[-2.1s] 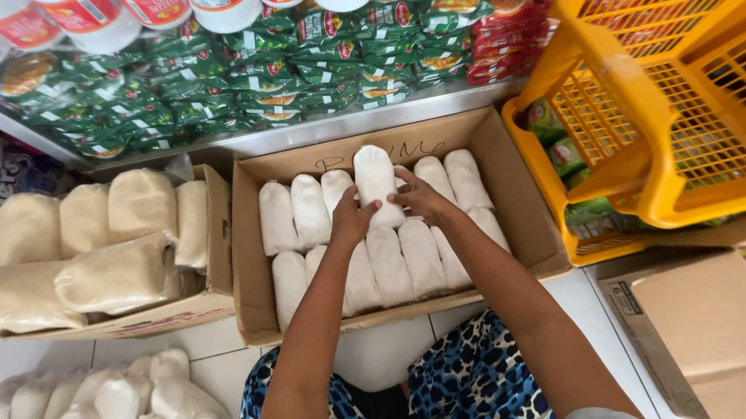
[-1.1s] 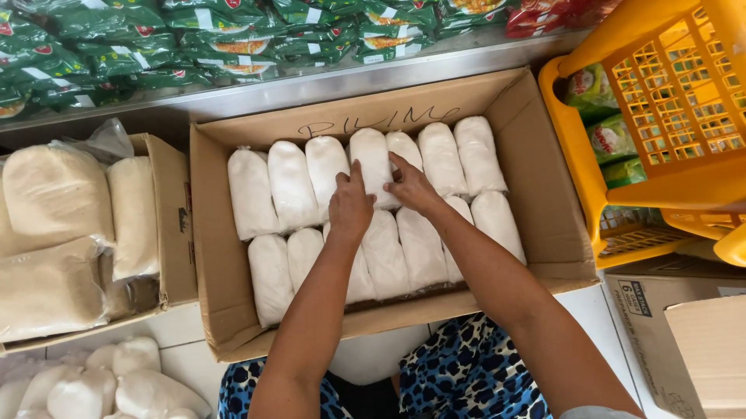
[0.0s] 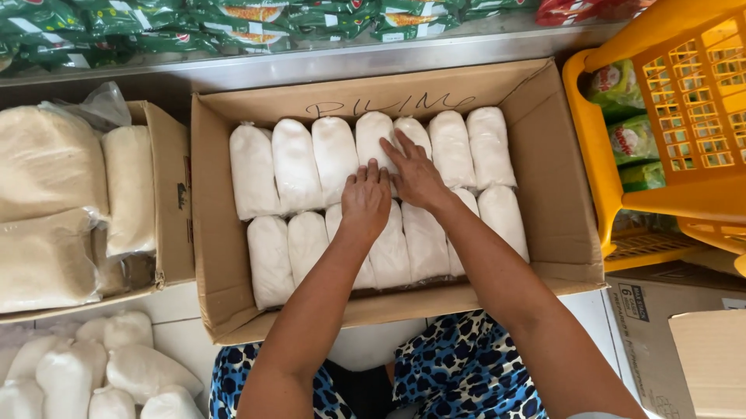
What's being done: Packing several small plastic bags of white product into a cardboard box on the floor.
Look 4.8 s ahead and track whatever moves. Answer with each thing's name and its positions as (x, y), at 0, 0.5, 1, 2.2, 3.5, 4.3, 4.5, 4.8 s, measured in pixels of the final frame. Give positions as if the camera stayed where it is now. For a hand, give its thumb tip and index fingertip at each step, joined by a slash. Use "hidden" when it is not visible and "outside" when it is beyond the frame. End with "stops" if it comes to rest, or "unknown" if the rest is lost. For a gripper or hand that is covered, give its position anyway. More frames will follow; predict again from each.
small plastic bag of white product: (173, 407) (173, 407) (173, 407) (173, 407) (166, 418) outside outside (259, 412)
left hand: (380, 192)/(381, 169) (387, 201)/(385, 183) (382, 221)/(385, 208) outside outside outside outside outside
right hand: (395, 179)/(382, 138) (396, 179)/(383, 140) (392, 190)/(383, 157) outside outside/(152, 400) outside/(168, 397) outside/(187, 394) outside/(252, 359)

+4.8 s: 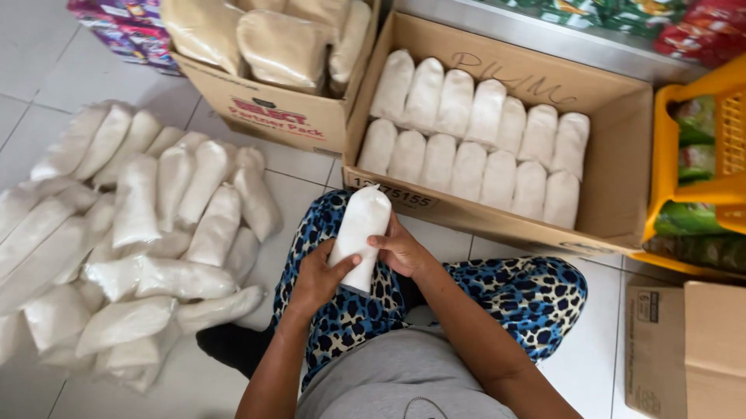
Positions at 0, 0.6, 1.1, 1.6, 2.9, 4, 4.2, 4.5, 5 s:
small plastic bag of white product: (360, 237) (436, 243) (452, 252) (448, 272) (533, 135) (516, 115) stops
left hand: (360, 257)/(349, 248) (438, 269)/(429, 257) (455, 281)/(446, 270) (456, 284)/(450, 281) (546, 155)/(527, 143) (519, 135)/(523, 105) (519, 133)/(523, 107) (511, 138)/(521, 119) (509, 150)/(508, 140)
right hand: (369, 239)/(371, 197) (452, 229)/(455, 209) (468, 232)/(466, 217) (470, 253)/(445, 253) (552, 144)/(556, 121) (534, 120)/(551, 99) (532, 124)/(552, 99) (524, 140)/(549, 113) (524, 139)/(547, 119)

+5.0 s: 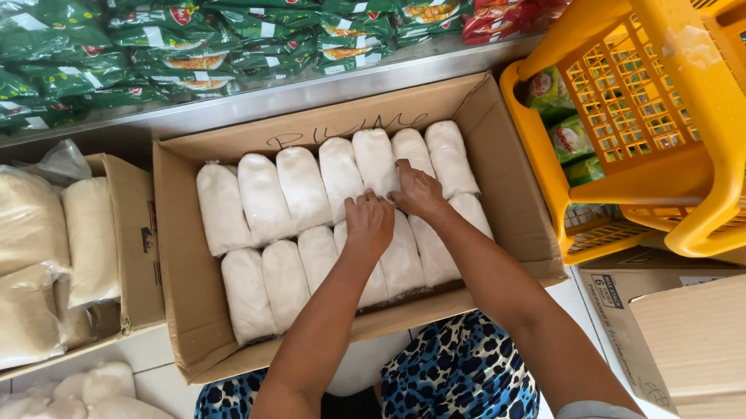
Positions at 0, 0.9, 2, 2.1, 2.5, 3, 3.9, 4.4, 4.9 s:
small plastic bag of white product: (137, 399) (137, 399) (137, 399) (137, 399) (137, 399) (137, 396) (196, 409) (289, 373) (328, 385)
left hand: (379, 218)/(375, 204) (367, 257)/(361, 235) outside outside outside outside outside outside/(264, 412) outside/(304, 407)
right hand: (389, 198)/(402, 163) (386, 205)/(394, 177) outside outside outside outside outside outside/(278, 395) (313, 418)/(313, 380)

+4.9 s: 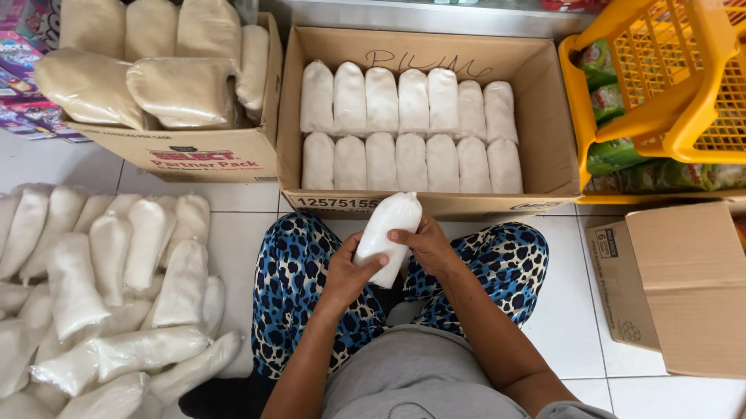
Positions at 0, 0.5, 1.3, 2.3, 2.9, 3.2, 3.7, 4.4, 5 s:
small plastic bag of white product: (388, 239) (393, 249) (414, 192) (474, 97) (469, 95) (470, 92) (470, 91) (466, 102) (466, 102)
left hand: (387, 255)/(377, 235) (399, 269)/(393, 253) (424, 227)/(409, 192) (473, 118)/(457, 98) (470, 113)/(458, 87) (464, 119)/(472, 96) (465, 119)/(472, 111) (397, 148)/(405, 137) (232, 267)/(228, 252)
right hand: (391, 232)/(388, 215) (401, 222)/(396, 211) (428, 219)/(426, 188) (486, 109)/(487, 91) (483, 111)/(488, 91) (484, 111)/(490, 90) (485, 117)/(492, 97) (466, 104)/(468, 86) (273, 234)/(265, 226)

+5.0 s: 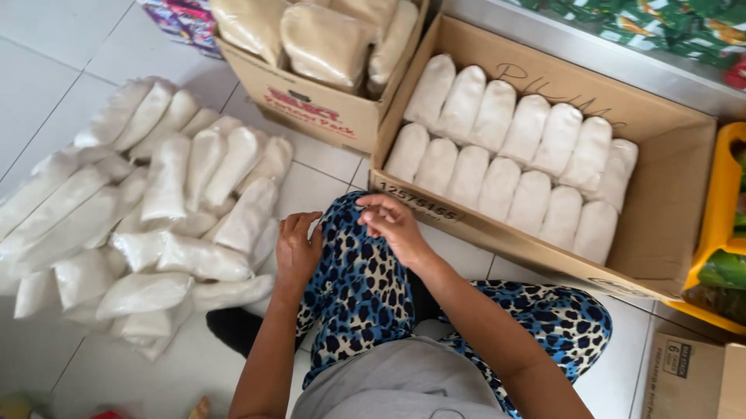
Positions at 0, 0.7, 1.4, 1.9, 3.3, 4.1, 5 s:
small plastic bag of white product: (248, 215) (248, 215) (263, 217) (265, 227) (396, 243) (439, 257) (458, 259)
left hand: (317, 228)/(319, 213) (255, 239)/(221, 212) (270, 238)/(246, 228) (265, 242)/(260, 234) (390, 282)/(388, 264) (440, 272)/(435, 262) (464, 264)/(462, 250)
right hand: (367, 213)/(362, 203) (290, 233)/(282, 225) (295, 233)/(287, 226) (297, 234)/(294, 229) (403, 234)/(403, 213) (450, 235)/(454, 222) (482, 276)/(487, 240)

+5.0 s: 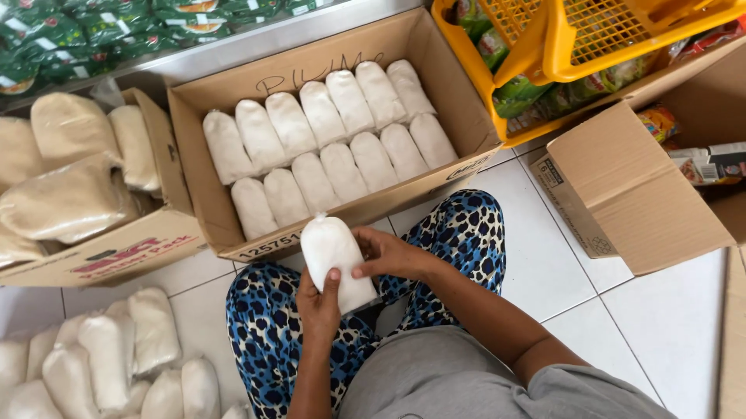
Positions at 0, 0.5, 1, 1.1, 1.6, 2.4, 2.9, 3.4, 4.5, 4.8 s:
small plastic bag of white product: (338, 263) (366, 204) (384, 128) (388, 99) (411, 57) (402, 61) (401, 64) (404, 63) (424, 86) (424, 86)
left hand: (335, 270)/(332, 256) (381, 243)/(352, 204) (398, 154)/(368, 127) (402, 130)/(374, 104) (417, 78)/(394, 57) (411, 82)/(396, 61) (408, 109)/(408, 92) (409, 115)/(410, 94) (331, 201)/(332, 189) (264, 278)/(259, 263)
right hand: (352, 270)/(343, 232) (389, 235)/(381, 212) (410, 158)/(400, 127) (413, 130)/(404, 101) (425, 68)/(425, 54) (424, 78)/(419, 51) (423, 80)/(421, 67) (415, 94)/(424, 82) (379, 143)/(372, 131) (313, 224)/(303, 218)

